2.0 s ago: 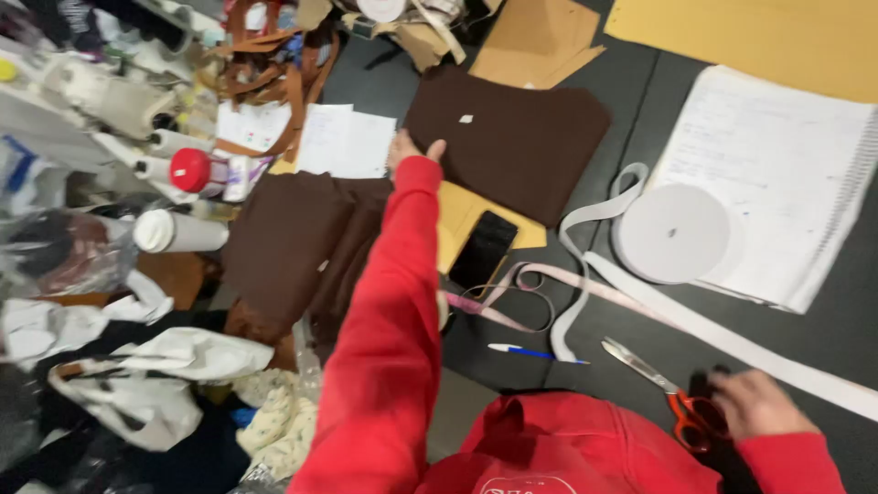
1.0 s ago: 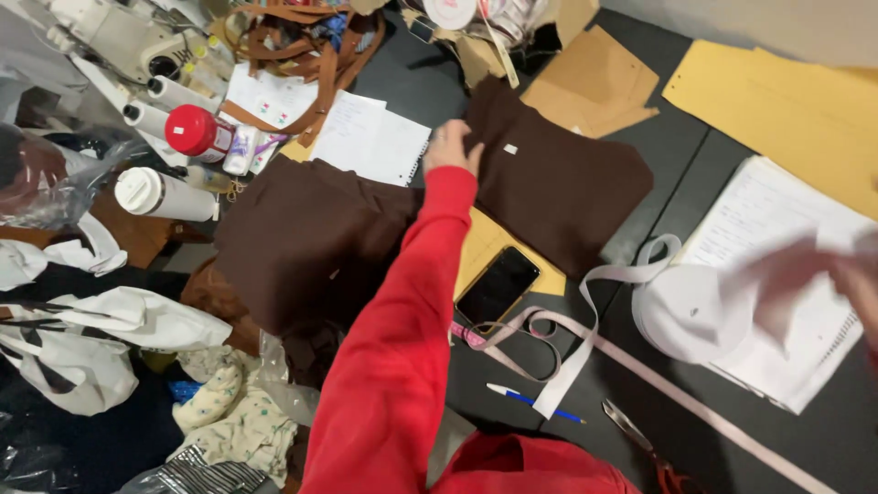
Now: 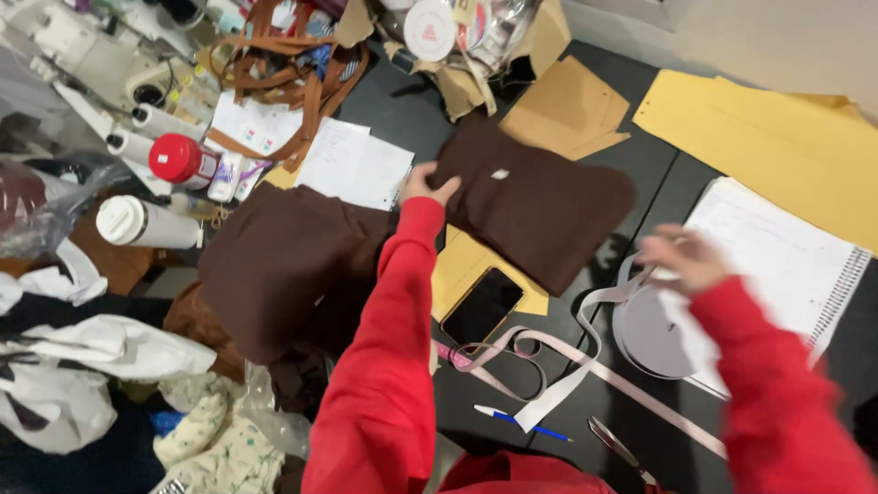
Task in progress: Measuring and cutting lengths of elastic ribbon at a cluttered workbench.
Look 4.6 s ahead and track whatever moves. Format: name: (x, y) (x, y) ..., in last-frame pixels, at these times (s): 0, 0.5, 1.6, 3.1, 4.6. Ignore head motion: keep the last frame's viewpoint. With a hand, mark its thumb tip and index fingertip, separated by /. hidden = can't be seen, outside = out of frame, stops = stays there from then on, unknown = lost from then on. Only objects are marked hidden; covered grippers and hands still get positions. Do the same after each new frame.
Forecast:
folded brown fabric: (535, 203) (660, 197) hidden outside outside
left hand: (457, 179)/(435, 165) (614, 135)/(589, 108) (564, 375)/(558, 366) (651, 322)/(650, 275) (585, 339)/(576, 328)
right hand: (651, 244)/(660, 227) (716, 251)/(703, 248) (652, 394)/(651, 384) (714, 445)/(717, 427) outside

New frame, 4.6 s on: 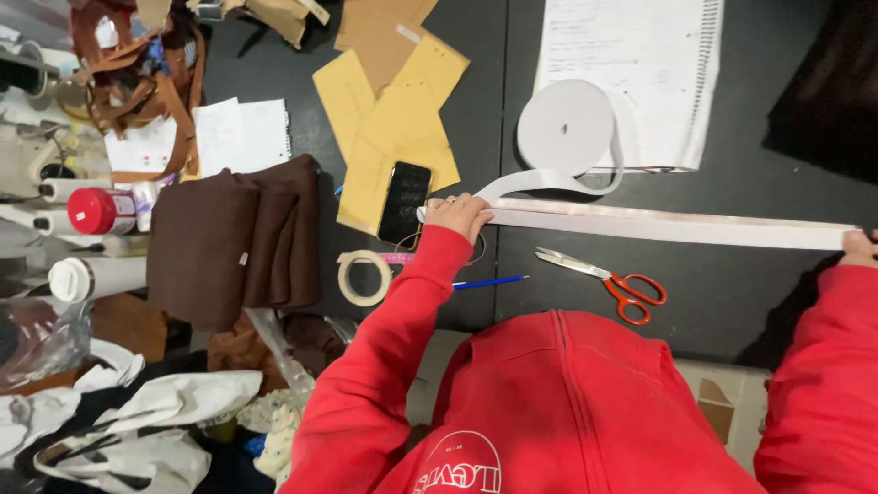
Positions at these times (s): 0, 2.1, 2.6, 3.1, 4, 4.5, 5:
white elastic strip: (672, 231) (666, 230) (671, 231) (686, 237) (718, 234) stops
left hand: (494, 214)/(486, 209) (481, 208)/(469, 207) (471, 207)/(470, 205) (491, 213)/(489, 211) (555, 199)/(554, 193) (550, 199)/(527, 193) (546, 194)/(524, 194)

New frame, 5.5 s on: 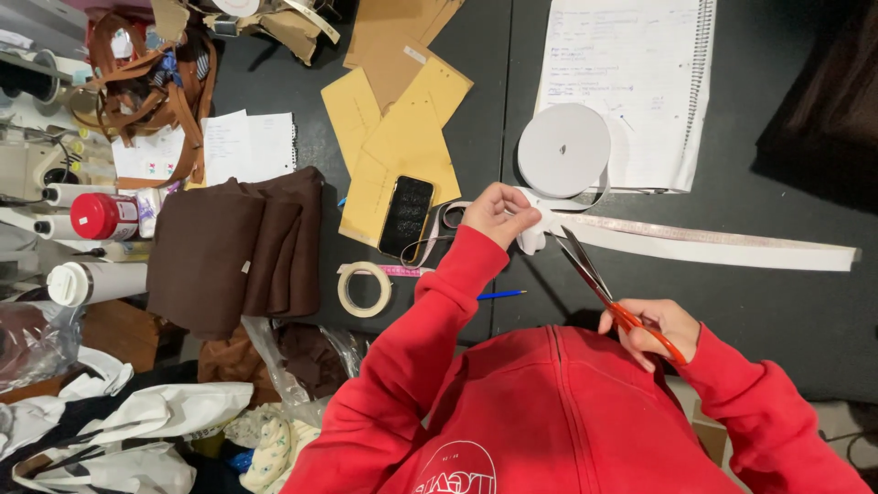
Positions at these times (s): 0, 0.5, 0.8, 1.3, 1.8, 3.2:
orange-handled scissors: (609, 299) (590, 282) (587, 281) (590, 294) (595, 301) (595, 301)
folded brown fabric: (203, 261) (203, 261) (203, 261) (203, 261) (193, 269) (450, 229)
white elastic strip: (697, 251) (704, 249) (702, 250) (693, 250) (626, 236) (656, 113)
left hand: (537, 212)/(523, 204) (562, 233)/(528, 209) (566, 237)/(527, 211) (515, 264)/(492, 237) (289, 248)/(225, 224) (485, 273)/(469, 239)
right hand: (632, 337)/(609, 328) (592, 329)/(580, 303) (578, 329)/(581, 303) (603, 340)/(605, 307) (665, 254)/(670, 231) (729, 116)/(704, 96)

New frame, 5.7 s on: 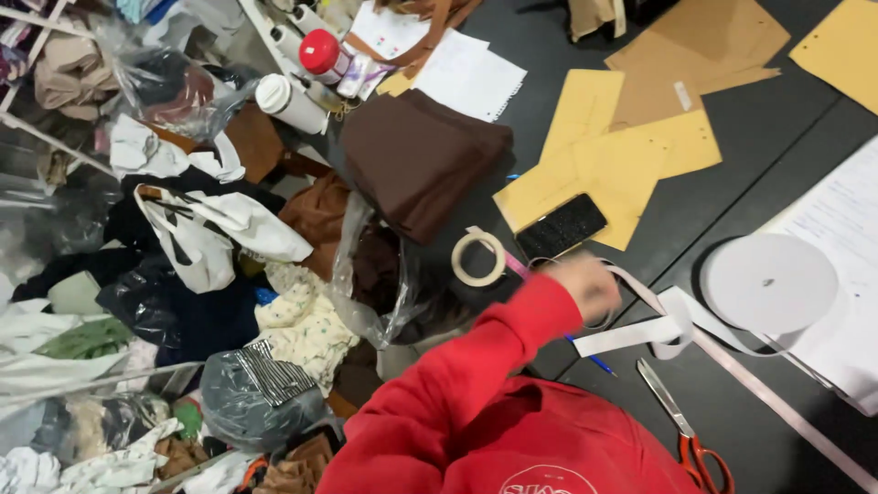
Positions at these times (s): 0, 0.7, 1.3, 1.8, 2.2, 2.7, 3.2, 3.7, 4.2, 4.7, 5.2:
folded brown fabric: (412, 154) (326, 118) (511, 224) (521, 246) (569, 270) stops
white elastic strip: hidden hidden hidden hidden hidden hidden hidden (769, 316) (734, 411) (723, 430) (831, 463)
left hand: (602, 294)/(603, 292) (293, 126)/(290, 108) (443, 192)/(459, 179) (568, 305)/(568, 281) (507, 267)/(504, 251) (483, 256)/(487, 248) (723, 270)/(737, 267) (633, 93)/(656, 74) (751, 396)/(721, 384) (738, 407)/(710, 390) (697, 342)/(686, 336)

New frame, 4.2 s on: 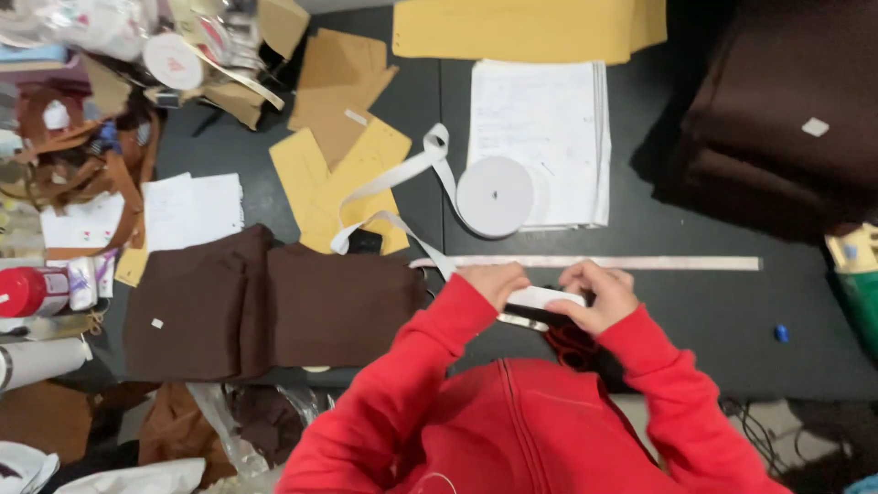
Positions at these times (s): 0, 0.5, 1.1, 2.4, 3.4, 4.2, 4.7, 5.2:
orange-handled scissors: (551, 331) (551, 331) (551, 331) (551, 331) (536, 327) (533, 316) (524, 301) (526, 299)
white elastic strip: (538, 298) (543, 317) (614, 279) (621, 276) (630, 271) stops
left hand: (530, 282)/(516, 289) (530, 296)/(515, 298) (490, 272)/(483, 273) (465, 270)/(466, 271) (491, 253)/(490, 253) (499, 264)/(485, 258) (506, 270)/(493, 262) (515, 278)/(509, 250)
right hand: (549, 308)/(565, 286) (571, 329)/(568, 325) (760, 272)/(764, 274) (718, 276)/(736, 271) (555, 351)/(530, 352) (532, 353)/(538, 336) (525, 339)/(530, 320) (542, 340)/(540, 317)

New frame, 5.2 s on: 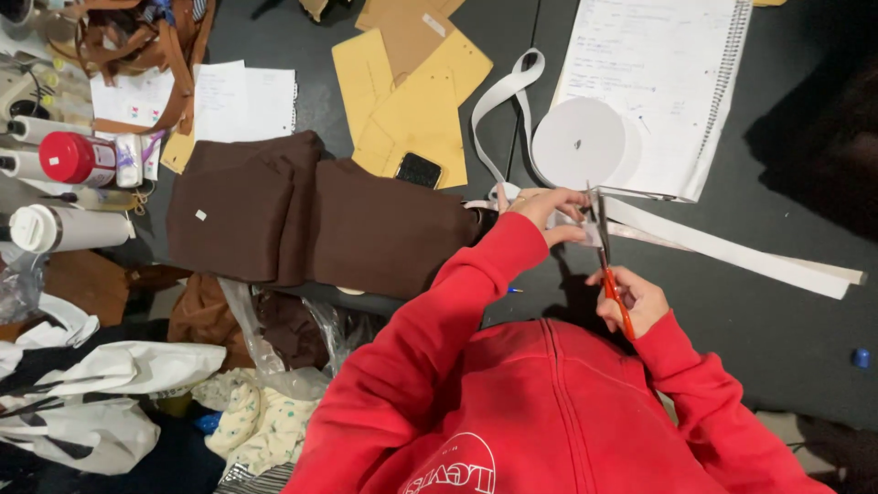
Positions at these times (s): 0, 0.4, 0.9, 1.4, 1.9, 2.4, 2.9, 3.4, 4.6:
orange-handled scissors: (605, 266) (609, 263) (612, 288) (631, 293) stops
folded brown fabric: (387, 231) (387, 231) (387, 231) (387, 231) (387, 231) (388, 225) (358, 220) (431, 221) outside
white elastic strip: (720, 248) (708, 238) (708, 238) (681, 205) (679, 220) (653, 187) (278, 214) hidden hidden
left hand: (590, 239)/(588, 206) (580, 226)/(575, 228) (444, 229)/(437, 206) (464, 271)/(421, 221) (453, 268)/(434, 257) (413, 249)/(407, 246) (199, 209)/(198, 189) (358, 224)/(336, 205) outside
right hand: (594, 308)/(595, 283) (596, 309)/(604, 283) (649, 309)/(646, 282) (699, 220)/(717, 193) (697, 249)/(715, 219) (678, 210)/(688, 215) (372, 237)/(357, 234) (511, 216)/(511, 229) unknown

